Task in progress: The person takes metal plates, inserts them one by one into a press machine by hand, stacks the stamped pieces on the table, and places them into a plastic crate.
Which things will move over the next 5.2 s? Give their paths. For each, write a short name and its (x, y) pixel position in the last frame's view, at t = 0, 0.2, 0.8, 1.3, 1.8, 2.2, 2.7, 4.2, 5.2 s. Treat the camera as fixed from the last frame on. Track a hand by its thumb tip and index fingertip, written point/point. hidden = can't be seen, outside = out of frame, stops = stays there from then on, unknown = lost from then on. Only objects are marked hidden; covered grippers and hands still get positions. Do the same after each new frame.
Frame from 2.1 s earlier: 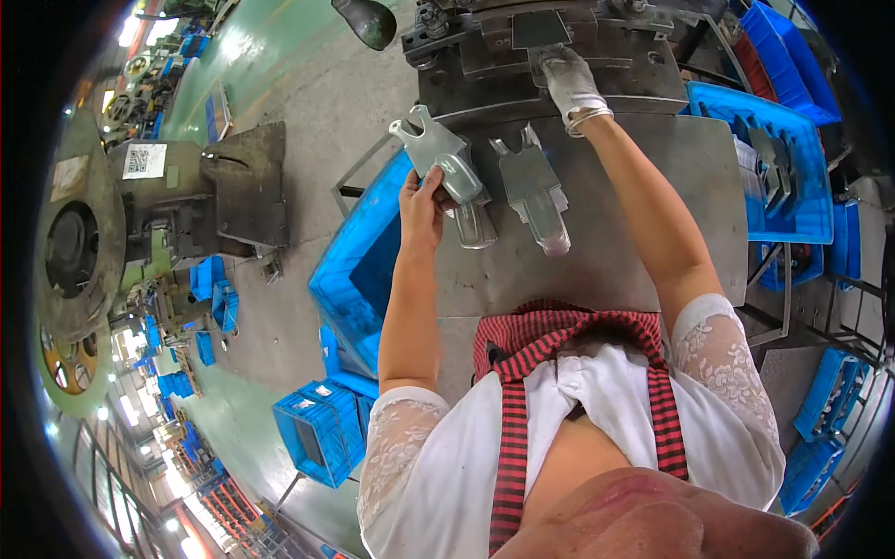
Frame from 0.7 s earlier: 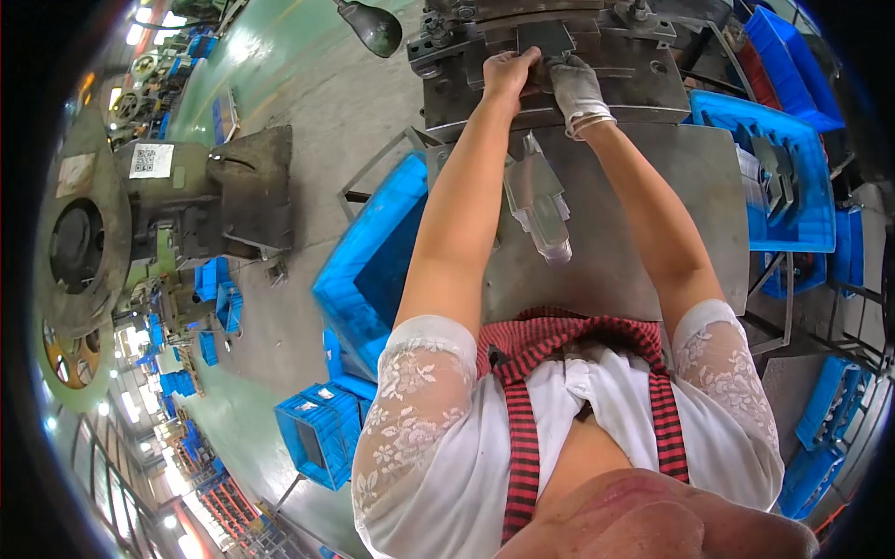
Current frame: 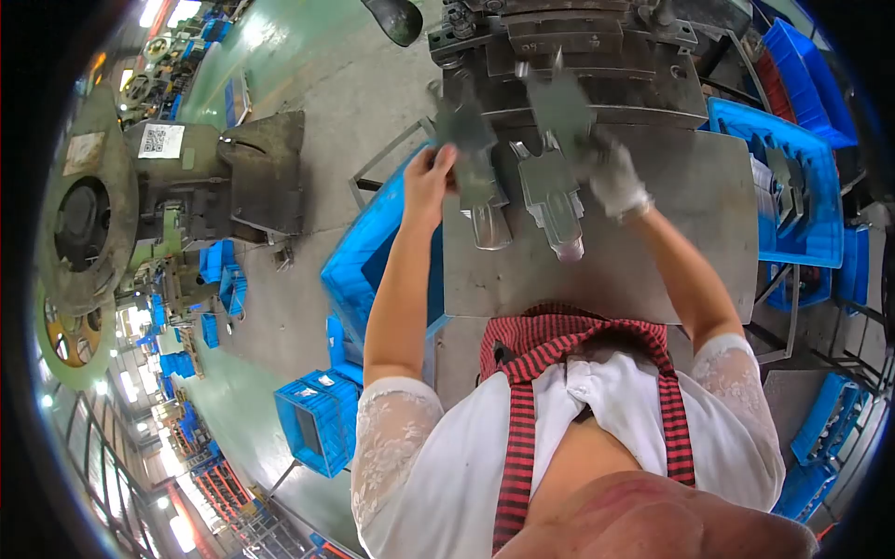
forked metal plate: (562, 112) (550, 184) (550, 184) hidden hidden hidden hidden hidden hidden
forked metal plate: (466, 133) (564, 78) (570, 46) (554, 188) (548, 184) (548, 184) hidden hidden hidden
forked metal plate: hidden hidden (480, 187) (533, 103) (569, 44) (574, 50) (552, 186) hidden hidden
forked metal plate: hidden hidden hidden hidden hidden (460, 189) (560, 85) (551, 185) hidden
forked metal plate: hidden hidden hidden hidden hidden hidden hidden (575, 45) (568, 144)
left hand: (451, 145)/(456, 159) (549, 79)/(548, 91) (478, 193)/(456, 192) (521, 100)/(521, 110) (544, 55)/(531, 68) (457, 189)/(441, 190) (551, 81)/(550, 84) (557, 39)/(557, 51) (509, 104)/(512, 110)
right hand: (584, 145)/(578, 138) (598, 175)/(602, 172) (579, 69)/(575, 66) (578, 197)/(579, 194) (574, 65)/(565, 62) (578, 64)/(575, 59) (602, 173)/(603, 165) (580, 75)/(574, 69) (587, 160)/(577, 154)

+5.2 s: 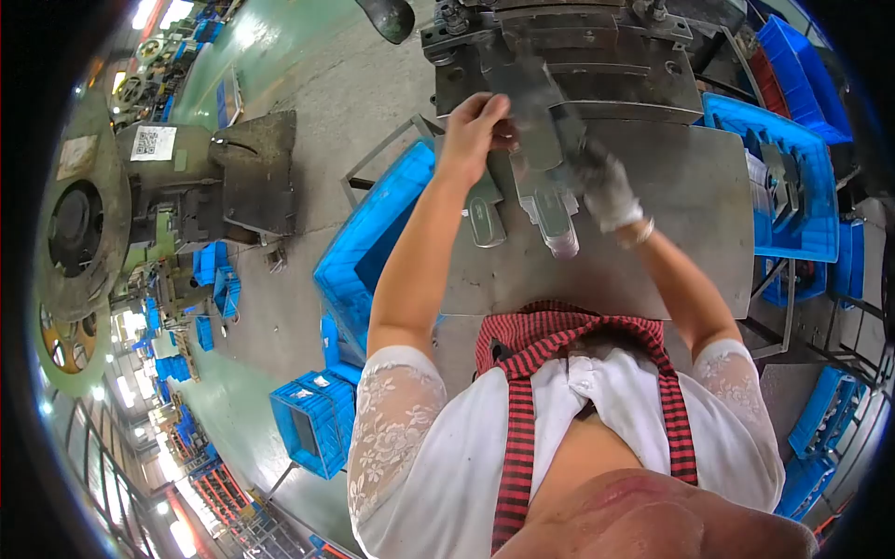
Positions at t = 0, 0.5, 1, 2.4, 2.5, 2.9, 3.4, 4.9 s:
forked metal plate: (562, 140) (541, 178) (541, 178) hidden hidden hidden hidden hidden
forked metal plate: (527, 101) (562, 39) (566, 49) (542, 176) (542, 176) hidden hidden hidden
forked metal plate: hidden hidden (450, 171) (567, 49) (569, 54) (542, 176) (542, 176) hidden
forked metal plate: hidden hidden hidden (455, 183) (437, 164) (573, 64) (561, 41) (538, 175)
forked metal plate: hidden hidden hidden hidden hidden hidden (471, 187) (561, 40)
left hand: (503, 99)/(505, 106) (530, 46)/(518, 58) (440, 167)/(435, 185) (452, 182)/(441, 194) (431, 159)/(433, 171) (567, 59)/(566, 64) (474, 190)/(451, 191) (459, 195)/(445, 198)
right hand: (582, 155)/(571, 149) (569, 70)/(561, 65) (570, 63)/(569, 53) (584, 67)/(571, 59) (585, 82)/(579, 69) (603, 104)/(593, 98) (571, 72)/(564, 62) (571, 68)/(560, 54)

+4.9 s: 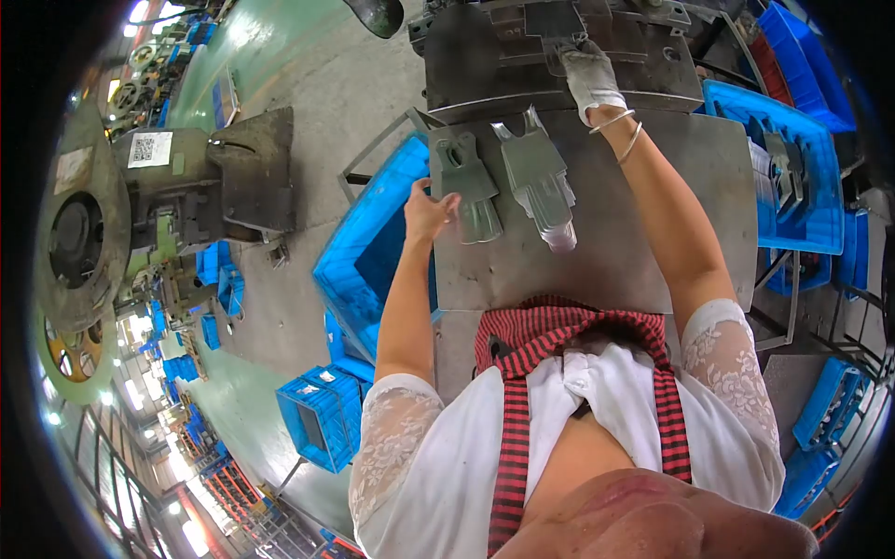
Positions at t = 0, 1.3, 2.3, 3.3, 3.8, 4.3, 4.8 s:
forked metal plate: (554, 28) (533, 169) hidden hidden hidden hidden hidden
forked metal plate: (464, 182) (555, 28) (540, 164) hidden hidden hidden hidden
forked metal plate: hidden (467, 175) (560, 31) (561, 97) (539, 162) (539, 162) hidden
forked metal plate: hidden hidden hidden (513, 82) (556, 26) (557, 35) (537, 161)
forked metal plate: hidden hidden hidden hidden hidden (452, 179) (563, 42)
left hand: (454, 190)/(440, 193) (479, 172)/(439, 150) (540, 44)/(529, 46) (490, 86)/(496, 95) (534, 23)/(534, 39) (446, 177)/(440, 190) (542, 41)/(544, 51)
right hand: (563, 57)/(552, 43) (555, 43)/(544, 26) (568, 58)/(559, 53) (574, 130)/(568, 123) (554, 54)/(547, 50) (562, 44)/(559, 36) (602, 96)/(594, 97)

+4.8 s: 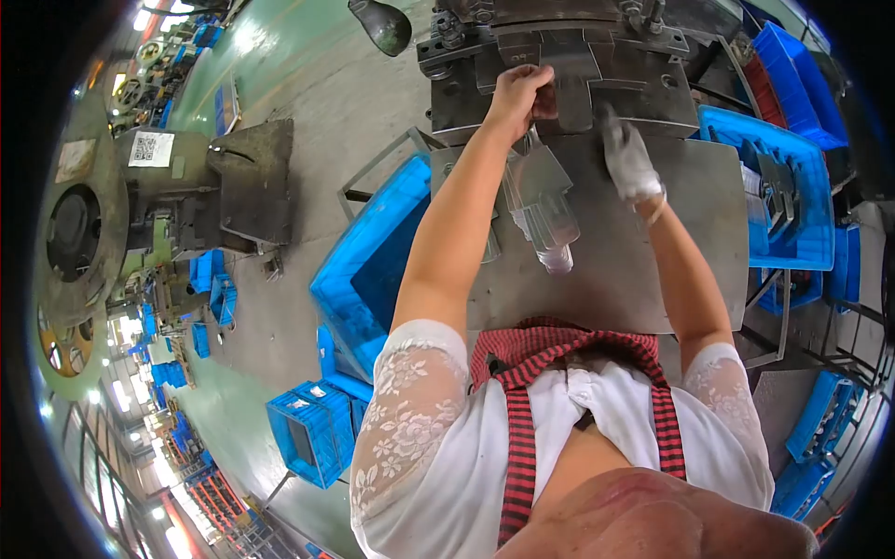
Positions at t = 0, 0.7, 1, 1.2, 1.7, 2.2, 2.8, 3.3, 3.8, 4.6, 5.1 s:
forked metal plate: (568, 70) (561, 60) (562, 94) (538, 187) (538, 187) (538, 187) hidden hidden hidden hidden hidden
forked metal plate: hidden (453, 206) (472, 125) (560, 82) (560, 54) (562, 69) (535, 205) (535, 205) (535, 205) (535, 205) hidden
forked metal plate: hidden hidden hidden hidden (473, 209) (466, 205) (475, 149) (504, 130) (558, 54) (568, 84) (547, 197)
forked metal plate: hidden hidden hidden hidden hidden hidden hidden hidden (471, 201) (492, 110) (560, 53)
left hand: (549, 69)/(550, 78) (445, 203)/(439, 214) (458, 131)/(463, 139) (546, 83)/(546, 90) (486, 106)/(470, 123) (454, 212)/(447, 223) (463, 160)/(478, 145) (489, 143)/(494, 142) (488, 219)/(450, 191) (483, 118)/(485, 125) (541, 51)/(534, 65)
right hand: (604, 124)/(595, 125) (575, 83)/(566, 73) (584, 133)/(575, 120) (589, 201)/(590, 191) (568, 85)/(555, 80) (577, 98)/(570, 91) (588, 177)/(590, 153) (563, 164)/(556, 149) (567, 89)/(556, 80) (597, 107)/(580, 101) (564, 72)/(555, 68)

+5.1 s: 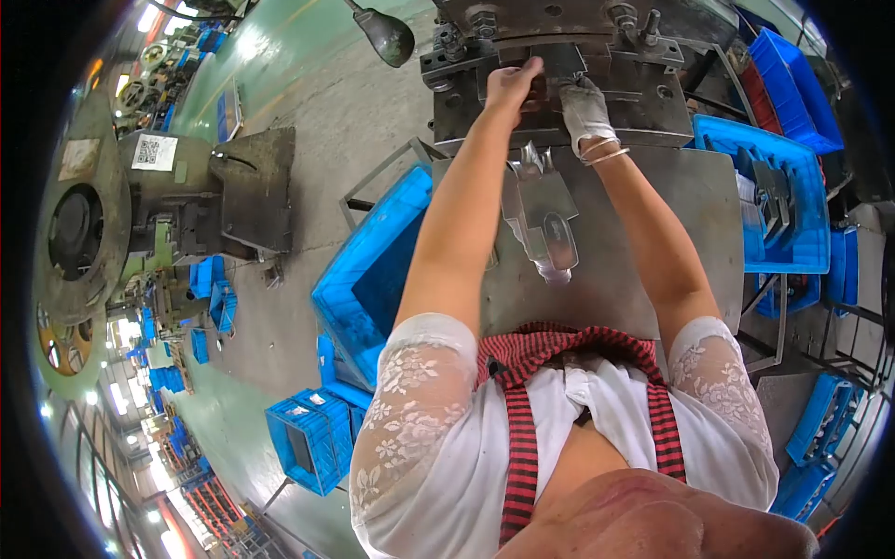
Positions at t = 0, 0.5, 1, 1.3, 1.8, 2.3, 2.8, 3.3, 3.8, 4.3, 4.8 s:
forked metal plate: (558, 66) (562, 76) (552, 189) (546, 177) (523, 188) hidden hidden hidden hidden hidden hidden
stack of stamped metal plates: (543, 218) (543, 218) (543, 218) (543, 218) (530, 217) (530, 214) (532, 212) (566, 237) (753, 208) (807, 191) (809, 191)
left hand: (540, 65)/(533, 78) (519, 154)/(514, 156) (505, 165)/(498, 142) (514, 174)/(491, 152) (484, 170)/(479, 152) (517, 185)/(483, 157) (516, 203)/(496, 183) (542, 231)/(538, 223) (744, 222)/(724, 175) (740, 209)/(737, 158) (626, 186)/(613, 152)
right hand: (561, 85)/(553, 81) (563, 95)/(557, 89) (576, 207)/(581, 193) (563, 205)/(569, 193) (550, 202)/(554, 194) (538, 202)/(543, 164) (545, 225)/(549, 201) (566, 235)/(568, 214) (762, 206)/(745, 192) (814, 194)/(814, 188) (813, 171)/(830, 180)

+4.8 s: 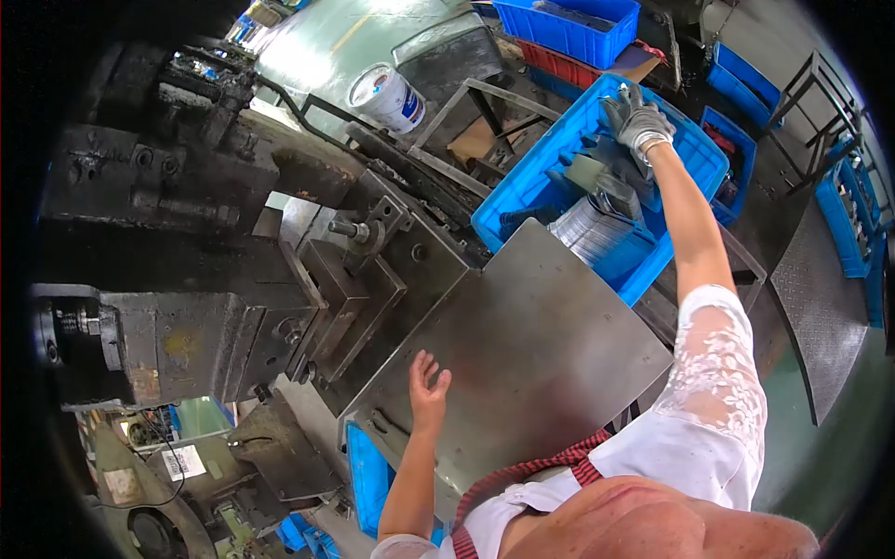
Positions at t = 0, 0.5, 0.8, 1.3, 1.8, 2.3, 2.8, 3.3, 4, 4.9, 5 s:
stack of stamped metal plates: (632, 129) (646, 114) (614, 134) (600, 167) (603, 168) (608, 175) stops
forked metal plate: hidden hidden hidden hidden (405, 437) (405, 437) (379, 441) (474, 358) (473, 362) (460, 383) (433, 397)
bunch of flat metal plates: hidden hidden hidden hidden hidden hidden hidden hidden hidden (364, 488) (355, 504)
left hand: (448, 374)/(423, 353) (396, 419)/(373, 403) (404, 415)/(381, 396) (417, 428)/(407, 413) (418, 433)/(411, 419) (398, 449)/(386, 447) (364, 468)/(369, 465) (382, 449)/(381, 447) (387, 413)/(384, 409) (362, 480)/(348, 484) (350, 496)/(336, 499)
right hand: (612, 109)/(638, 86) (629, 108)/(638, 66) (597, 136)/(597, 87) (592, 155)/(590, 131) (599, 144)/(603, 134) (497, 346)/(489, 339) (431, 454)/(429, 450) (470, 413)/(464, 401) (472, 414)/(467, 402) (452, 430)/(449, 422) (432, 444)/(430, 438)

